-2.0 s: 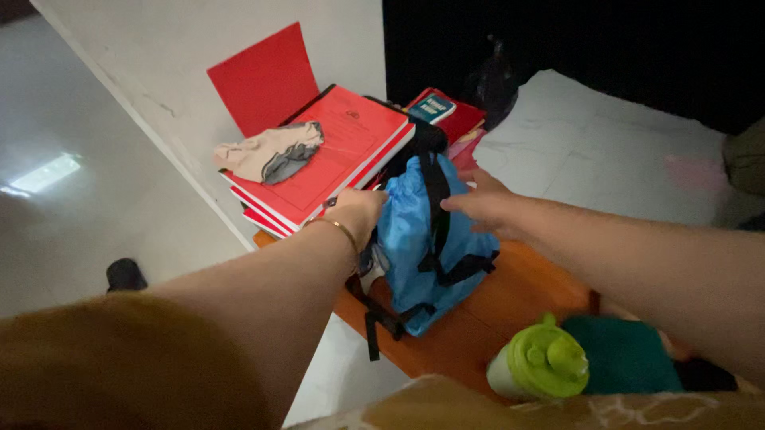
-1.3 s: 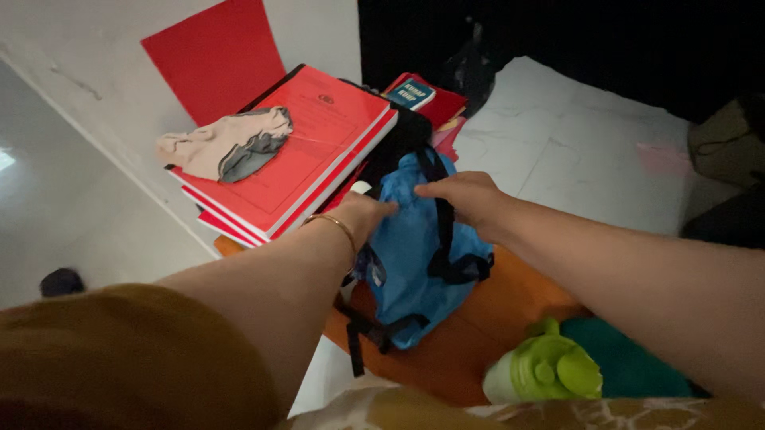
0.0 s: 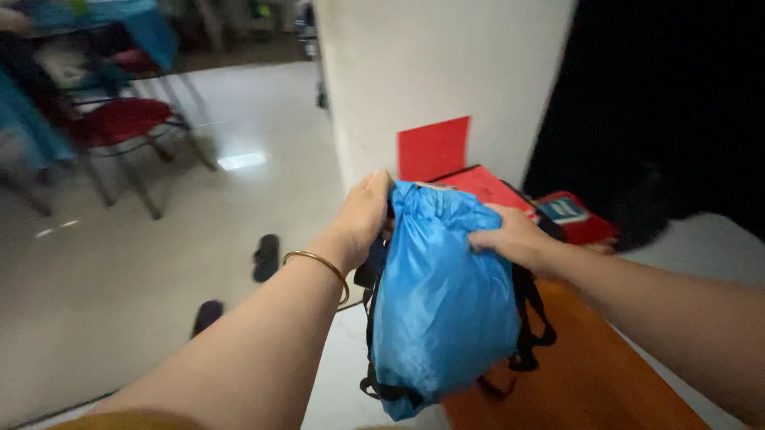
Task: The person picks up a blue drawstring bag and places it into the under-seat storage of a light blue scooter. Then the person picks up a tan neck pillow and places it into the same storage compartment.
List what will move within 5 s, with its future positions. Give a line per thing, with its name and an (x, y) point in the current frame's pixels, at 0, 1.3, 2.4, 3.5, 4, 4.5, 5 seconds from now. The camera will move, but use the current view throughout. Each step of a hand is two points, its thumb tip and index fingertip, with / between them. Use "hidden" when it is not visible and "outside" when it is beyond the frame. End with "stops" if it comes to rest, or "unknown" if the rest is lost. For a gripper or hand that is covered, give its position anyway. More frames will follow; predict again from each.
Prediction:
blue drawstring bag: (442, 299) outside hidden hidden hidden hidden hidden
left hand: (384, 182)/(396, 200) outside unknown
right hand: (471, 241)/(465, 234) outside unknown

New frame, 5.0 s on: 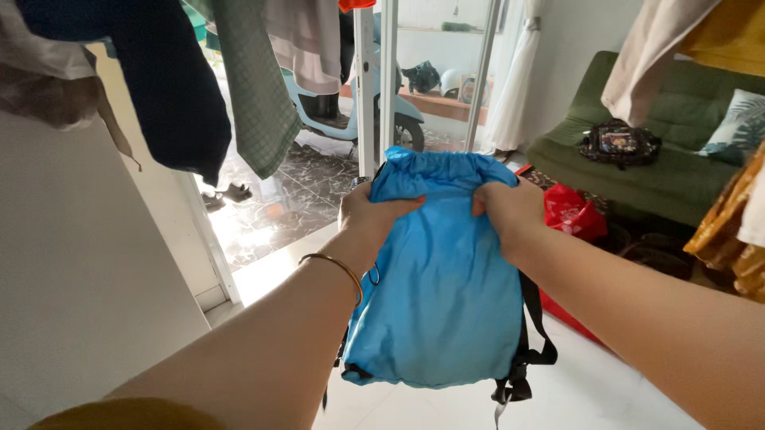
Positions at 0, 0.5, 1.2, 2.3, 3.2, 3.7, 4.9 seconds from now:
blue drawstring bag: (439, 275) (446, 212) (436, 157) (386, 108) (322, 91) (289, 86) (239, 68)
left hand: (423, 203)/(399, 197) (432, 154)/(417, 152) (424, 115)/(409, 115) (376, 80)/(364, 80) (309, 67)/(299, 70) (275, 63)/(267, 66) (227, 47)/(221, 49)
right hand: (480, 207)/(482, 198) (473, 158)/(473, 157) (452, 119)/(452, 115) (396, 82)/(396, 80) (325, 69)/(323, 67) (292, 65)/(291, 63) (243, 50)/(243, 49)

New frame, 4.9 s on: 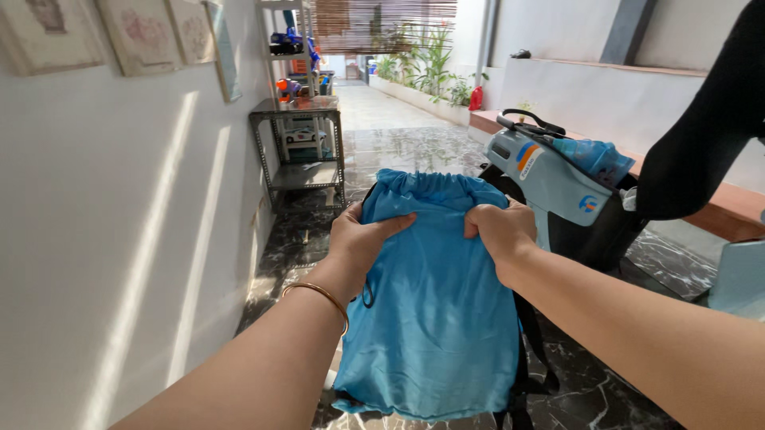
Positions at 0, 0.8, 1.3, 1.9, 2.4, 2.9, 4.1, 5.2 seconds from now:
blue drawstring bag: (433, 299) (486, 220) (510, 187) (506, 148) (526, 142) (572, 127) (681, 112) (628, 161)
bunch of keys with black fob: hidden hidden (466, 144) (480, 111) (529, 98) (571, 87) (603, 124) (604, 149)
left hand: (414, 219)/(396, 209) (478, 157)/(471, 160) (501, 136)/(495, 140) (505, 108)/(504, 113) (529, 96)/(533, 103) (584, 81)/(585, 89) (612, 134)/(608, 136) (603, 156)/(604, 157)
right hand: (470, 230)/(473, 219) (516, 172)/(518, 171) (530, 150)/(531, 151) (528, 127)/(529, 129) (529, 126)/(557, 123) (576, 111)/(584, 115) (685, 103)/(697, 111) (611, 162)/(648, 164)

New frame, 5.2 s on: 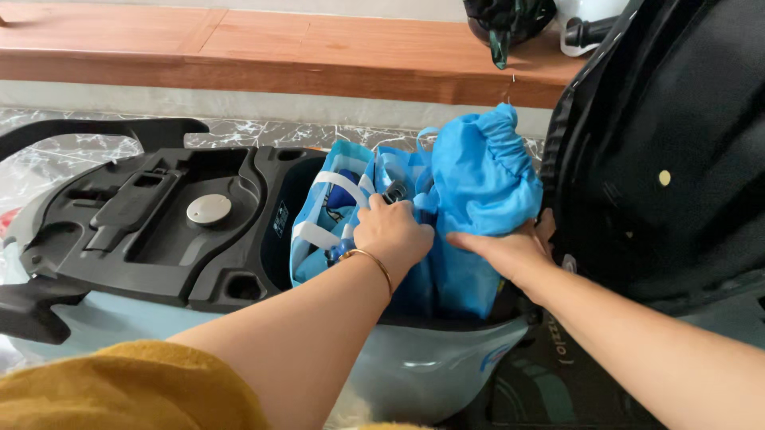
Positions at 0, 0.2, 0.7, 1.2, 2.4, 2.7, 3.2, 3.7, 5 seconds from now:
blue drawstring bag: (478, 209) (462, 220) (427, 233) (423, 230) (408, 233) (383, 249) (376, 265) (400, 259) (383, 255)
bunch of keys with black fob: (393, 193) (379, 206) (362, 204) (363, 174) (338, 178) (264, 160) (311, 196) (315, 194) (291, 184)
light blue tote bag with white straps: (353, 215) (344, 208) (328, 204) (332, 180) stops
left hand: (425, 231)/(409, 216) (401, 233)/(392, 229) (391, 240)/(377, 237) (427, 197)/(383, 191) (389, 204)/(359, 189) (317, 172)/(296, 180) (370, 215)/(327, 205) (343, 243)/(328, 212) (362, 214)/(311, 180)
right hand: (452, 236)/(519, 194) (462, 257)/(473, 250) (431, 276)/(432, 268) (506, 209)/(516, 229) (443, 169)/(461, 153) (355, 207)/(383, 178) (347, 221)/(366, 198) (417, 270)/(461, 247) (447, 224)/(461, 224)

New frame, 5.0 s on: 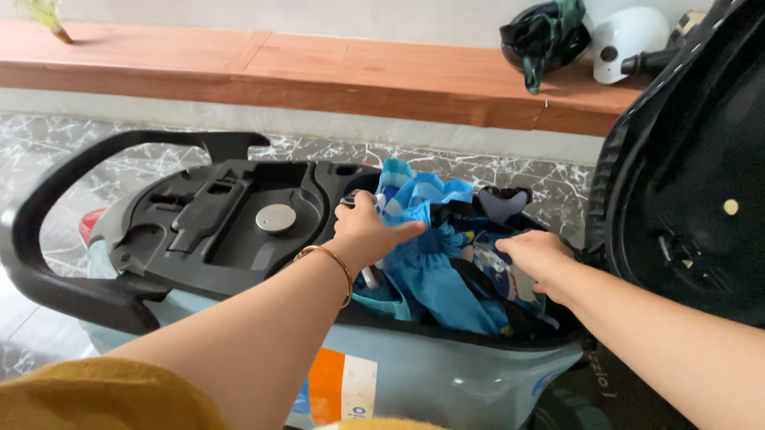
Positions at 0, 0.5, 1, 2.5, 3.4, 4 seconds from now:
blue drawstring bag: (452, 272) (465, 297) (465, 297) hidden hidden hidden
bunch of keys with black fob: (355, 201) (490, 126) hidden hidden hidden hidden
left hand: (422, 232)/(371, 197) (505, 128)/(502, 125) (758, 242)/outside unknown
right hand: (499, 246)/(510, 247) (550, 138)/(527, 166) outside/(729, 236) unknown

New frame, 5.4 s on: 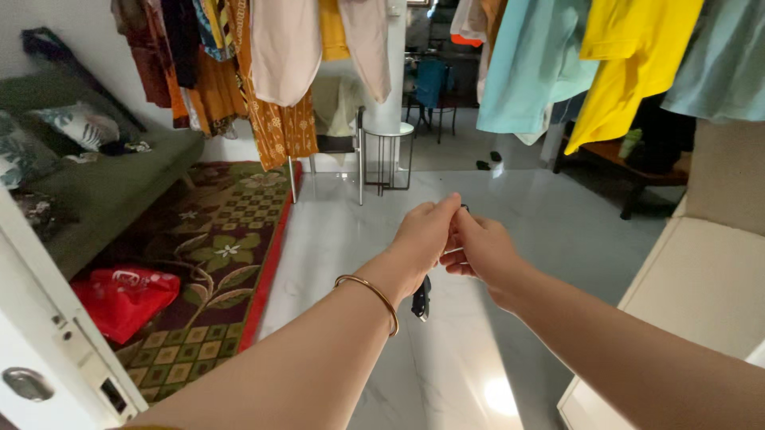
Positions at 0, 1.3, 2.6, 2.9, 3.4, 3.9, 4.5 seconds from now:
bunch of keys with black fob: (421, 296) (358, 179) (385, 125) (387, 119) (410, 118) (455, 110) (494, 109)
left hand: (454, 197)/(458, 222) (377, 123)/(383, 140) (400, 90)/(402, 101) (405, 86)/(405, 97) (428, 90)/(428, 100) (472, 84)/(471, 94) (516, 85)/(515, 95)
right hand: (455, 206)/(442, 238) (378, 131)/(374, 150) (402, 96)/(399, 107) (407, 93)/(403, 103) (430, 96)/(426, 105) (473, 89)/(469, 98) (513, 90)/(510, 98)

